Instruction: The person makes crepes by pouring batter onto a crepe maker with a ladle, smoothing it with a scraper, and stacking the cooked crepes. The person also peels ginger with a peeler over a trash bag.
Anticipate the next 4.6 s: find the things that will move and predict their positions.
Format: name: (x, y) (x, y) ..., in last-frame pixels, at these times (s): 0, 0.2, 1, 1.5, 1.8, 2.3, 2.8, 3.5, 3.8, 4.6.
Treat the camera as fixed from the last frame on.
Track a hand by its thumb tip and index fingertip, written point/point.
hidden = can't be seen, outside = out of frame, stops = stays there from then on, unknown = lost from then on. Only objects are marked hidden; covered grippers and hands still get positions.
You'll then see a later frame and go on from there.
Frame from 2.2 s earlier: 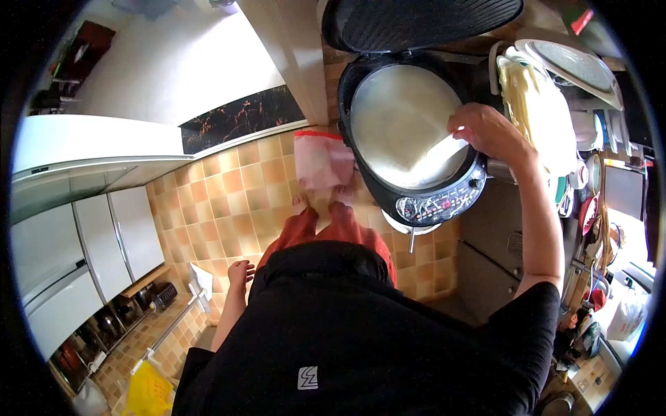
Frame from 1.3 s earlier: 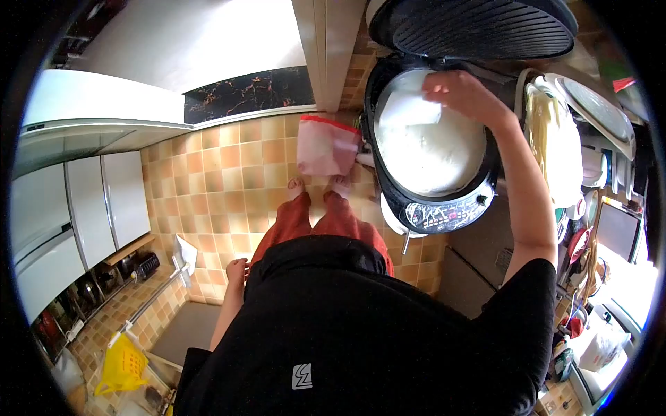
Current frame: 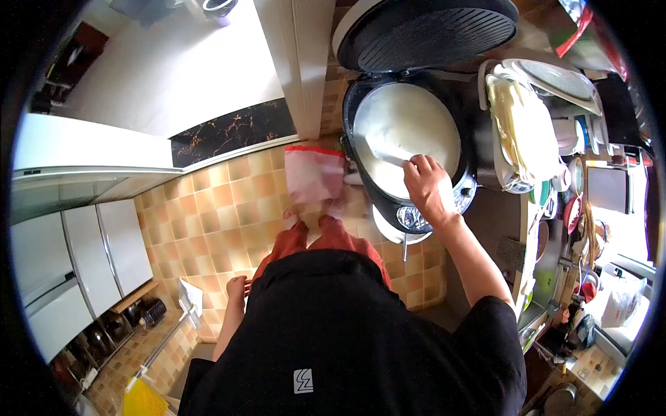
white plastic scraper: (388, 152) (418, 119) (421, 145) (420, 110) (392, 109) (408, 118) (399, 176) (384, 152) (419, 160) (408, 137)
right hand: (410, 174)/(410, 169) (434, 146)/(435, 140) (432, 172)/(430, 166) (435, 136)/(435, 127) (405, 135)/(402, 129) (424, 140)/(424, 136) (432, 188)/(425, 180) (406, 173)/(403, 169) (449, 173)/(445, 167) (430, 140)/(429, 142)

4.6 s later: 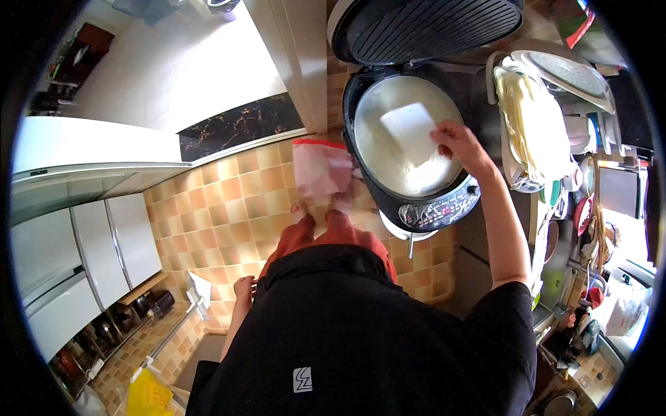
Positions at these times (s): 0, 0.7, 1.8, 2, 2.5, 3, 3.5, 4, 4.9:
white plastic scraper: (411, 132) (404, 137) (408, 146) (418, 134) (481, 190) (486, 257) (524, 238) (548, 185) (551, 189)
left hand: (252, 277)/(253, 275) (251, 269)/(253, 269) (249, 269)/(251, 269) (243, 261)/(246, 261) (241, 240)/(244, 241) (253, 235)/(255, 238) (295, 282)/(289, 285) (326, 302)/(320, 307) (321, 289)/(318, 291)
right hand: (434, 135)/(434, 137) (428, 158)/(424, 148) (436, 170)/(435, 159) (431, 160)/(432, 155) (480, 223)/(475, 221) (475, 278)/(471, 277) (519, 251)/(517, 253) (548, 197)/(545, 194) (486, 253)/(478, 258)

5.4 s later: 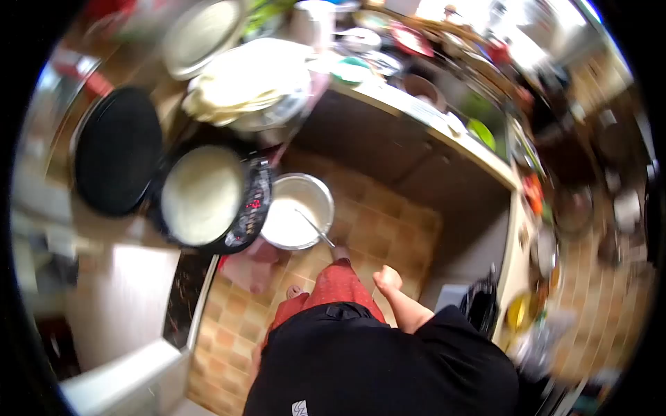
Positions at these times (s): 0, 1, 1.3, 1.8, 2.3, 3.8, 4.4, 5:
long knobbly piece of ginger: hidden (524, 238) (524, 238) (524, 238) (524, 238) (531, 236) (505, 268) (494, 292)
left hand: (265, 332)/(267, 340) (306, 311)/(299, 317) (340, 295)/(333, 297) (394, 261)/(384, 266) (520, 226)/(522, 225) (534, 232)/(532, 234) (511, 263)/(507, 264) (499, 290)/(496, 291)
right hand: (379, 274)/(383, 274) (416, 335)/(416, 336) (438, 326)/(436, 331) (466, 319)/(461, 330) (466, 310)/(462, 323) (468, 308)/(463, 320) (505, 349)/(499, 351) (512, 362)/(510, 366)

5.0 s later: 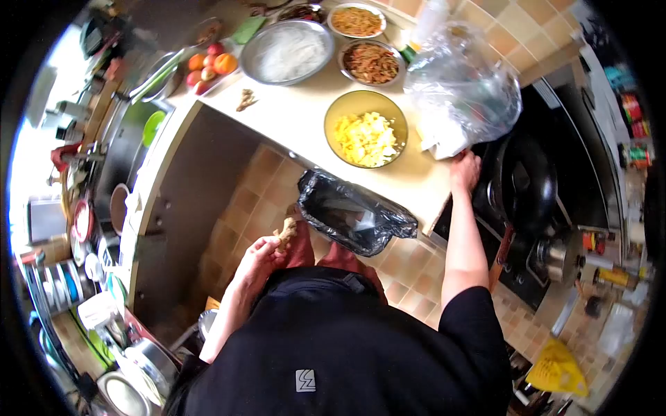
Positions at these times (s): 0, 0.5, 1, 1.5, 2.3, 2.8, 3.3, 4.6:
long knobbly piece of ginger: (285, 234) (286, 221) (238, 206) (207, 227) (168, 202) (166, 181) (171, 149) (156, 148)
left hand: (275, 240)/(278, 241) (273, 225)/(277, 229) (230, 211)/(232, 213) (199, 238)/(203, 236) (160, 208)/(162, 208) (156, 186)/(160, 186) (158, 153)/(166, 155) (144, 153)/(151, 153)
right hand: (458, 153)/(466, 154) (421, 219)/(418, 223) (226, 251)/(228, 244) (231, 255)/(234, 247) (153, 236)/(163, 233) (157, 97)/(166, 97) unknown

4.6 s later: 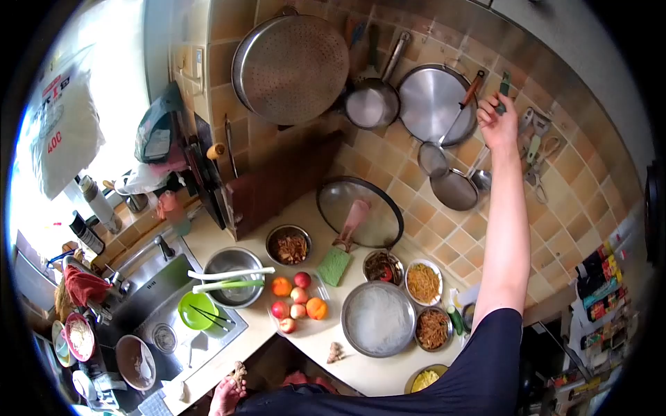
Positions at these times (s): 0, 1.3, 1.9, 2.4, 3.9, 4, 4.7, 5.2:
long knobbly piece of ginger: (238, 374) outside outside outside outside stops
teal vegetable peeler: (503, 94) outside outside outside outside outside outside outside
left hand: (231, 381)/(235, 380) outside outside outside outside outside outside outside
right hand: (497, 90)/(491, 93) outside outside outside outside outside outside outside

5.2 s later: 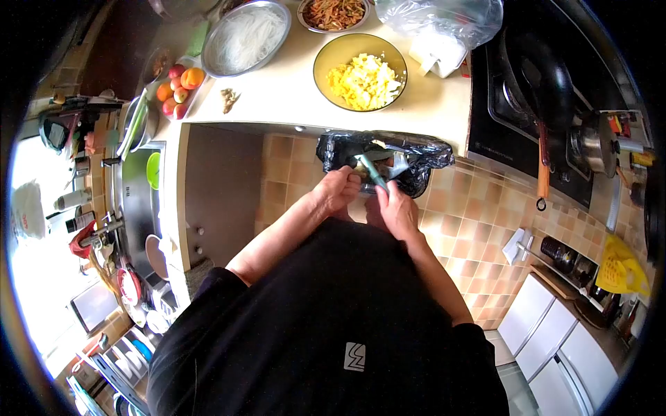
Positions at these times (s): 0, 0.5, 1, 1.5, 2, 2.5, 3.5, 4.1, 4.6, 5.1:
long knobbly piece of ginger: (359, 172) (360, 170) (357, 166) (361, 167) (360, 168) (363, 170) (353, 162) (359, 157) (356, 161) (353, 165)
teal vegetable peeler: (371, 173) (370, 172) (379, 162) (378, 169) (367, 179) (364, 175) (444, 127) (402, 79) hidden hidden
left hand: (354, 170)/(356, 174) (355, 173)/(363, 179) (350, 172)/(349, 167) (354, 171)/(359, 178) (351, 173)/(352, 181) (351, 170)/(352, 174) (342, 166)/(352, 166) (346, 159)/(360, 160) (343, 162)/(357, 164) (340, 166)/(353, 167)
right hand: (378, 189)/(388, 192) (377, 187)/(387, 191) (387, 179)/(393, 186) (386, 188)/(394, 189) (379, 195)/(388, 196) (374, 190)/(384, 192) (443, 142)/(450, 142) (404, 72)/(406, 66) (350, 76)/(349, 68) (362, 72)/(362, 64)

